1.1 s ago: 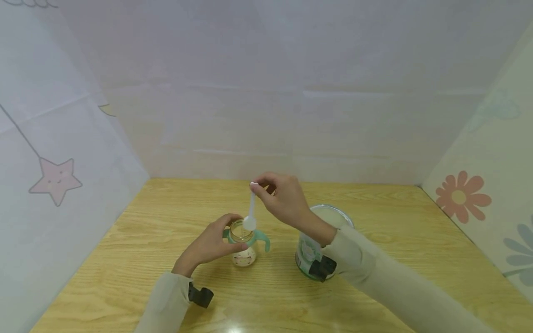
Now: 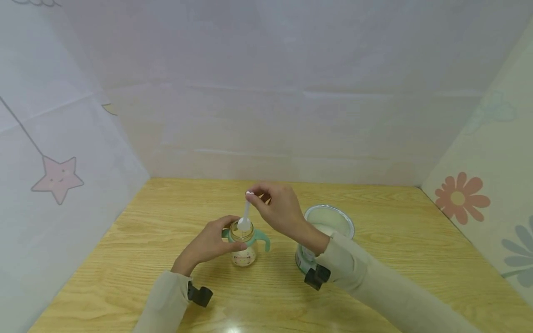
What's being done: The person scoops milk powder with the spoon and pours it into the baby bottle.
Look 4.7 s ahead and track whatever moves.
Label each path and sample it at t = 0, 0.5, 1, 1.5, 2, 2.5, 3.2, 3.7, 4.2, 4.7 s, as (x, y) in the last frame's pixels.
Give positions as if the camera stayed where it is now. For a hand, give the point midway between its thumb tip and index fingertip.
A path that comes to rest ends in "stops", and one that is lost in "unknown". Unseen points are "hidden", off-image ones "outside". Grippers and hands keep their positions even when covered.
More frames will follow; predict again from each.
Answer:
white plastic measuring spoon: (246, 214) (245, 218) (244, 223) (246, 225) (246, 227) (244, 225) (249, 225) (255, 219) (273, 214) (288, 210)
left hand: (250, 233) (250, 233) (251, 234) (250, 234) (250, 234) (249, 236) (251, 231) (255, 226) (262, 220) (271, 217)
right hand: (251, 196) (252, 208) (252, 222) (254, 227) (258, 232) (259, 236) (261, 230) (268, 223) (285, 215) (304, 208)

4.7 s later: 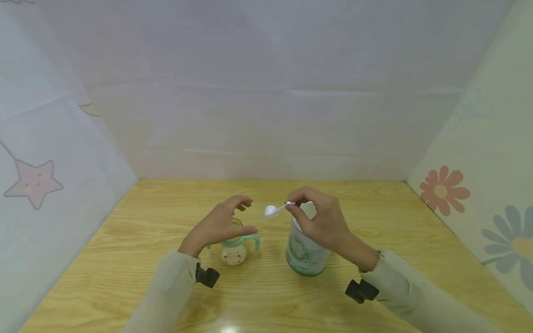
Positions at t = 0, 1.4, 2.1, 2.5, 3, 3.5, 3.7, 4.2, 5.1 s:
white plastic measuring spoon: (277, 209) (312, 207) (315, 210) (316, 214) (316, 217) (316, 220) (316, 222) (317, 224) (318, 227)
left hand: (261, 216) (297, 222) (305, 226) (309, 227) stops
right hand: (293, 206) (328, 197) (328, 201) (328, 204) (327, 209) (326, 212) (326, 213) stops

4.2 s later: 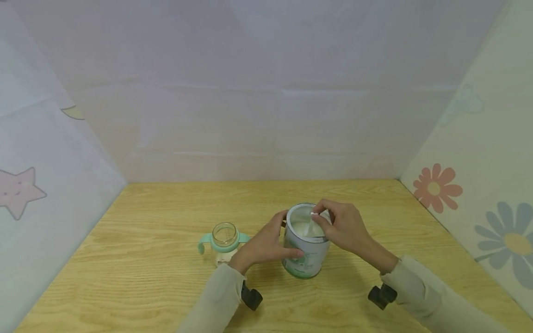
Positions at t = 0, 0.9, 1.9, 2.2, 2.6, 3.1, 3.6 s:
white plastic measuring spoon: (311, 227) (312, 229) (316, 223) (317, 221) (319, 220) (319, 216) (319, 211)
right hand: (319, 218) (318, 218) (323, 203) (325, 201) (326, 199) (325, 194) (327, 185)

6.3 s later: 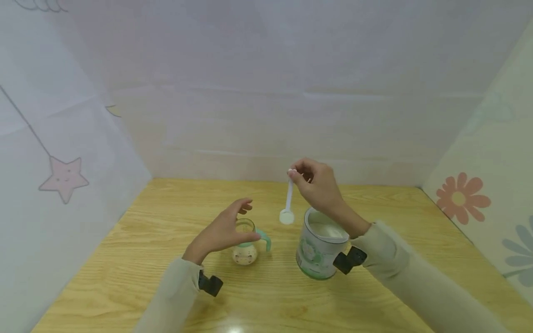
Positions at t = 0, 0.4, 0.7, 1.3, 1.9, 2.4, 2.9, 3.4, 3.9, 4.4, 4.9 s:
white plastic measuring spoon: (288, 202) (278, 203) (267, 203) (251, 207) (246, 212) (244, 220) (247, 224) stops
left hand: (262, 218) (257, 221) (253, 224) (249, 227) (249, 232) stops
right hand: (295, 173) (286, 176) (275, 177) (258, 184) (253, 197) (253, 212) (258, 221) (262, 228) (263, 232) (263, 239) (262, 238)

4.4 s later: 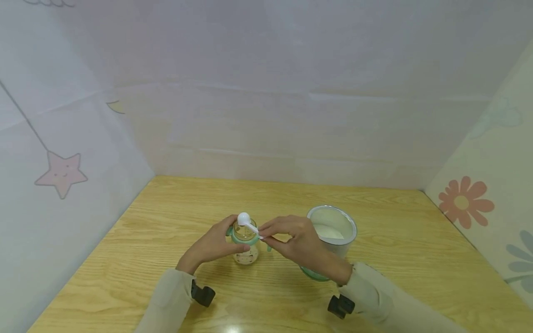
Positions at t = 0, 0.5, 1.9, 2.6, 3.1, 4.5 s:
white plastic measuring spoon: (250, 225) (249, 226) (279, 217) (302, 214) (312, 210) (333, 215)
left hand: (254, 234) (253, 233) (263, 224) (273, 223) (279, 221) (314, 225)
right hand: (266, 239) (265, 238) (291, 222) (315, 215) (329, 212) (350, 210)

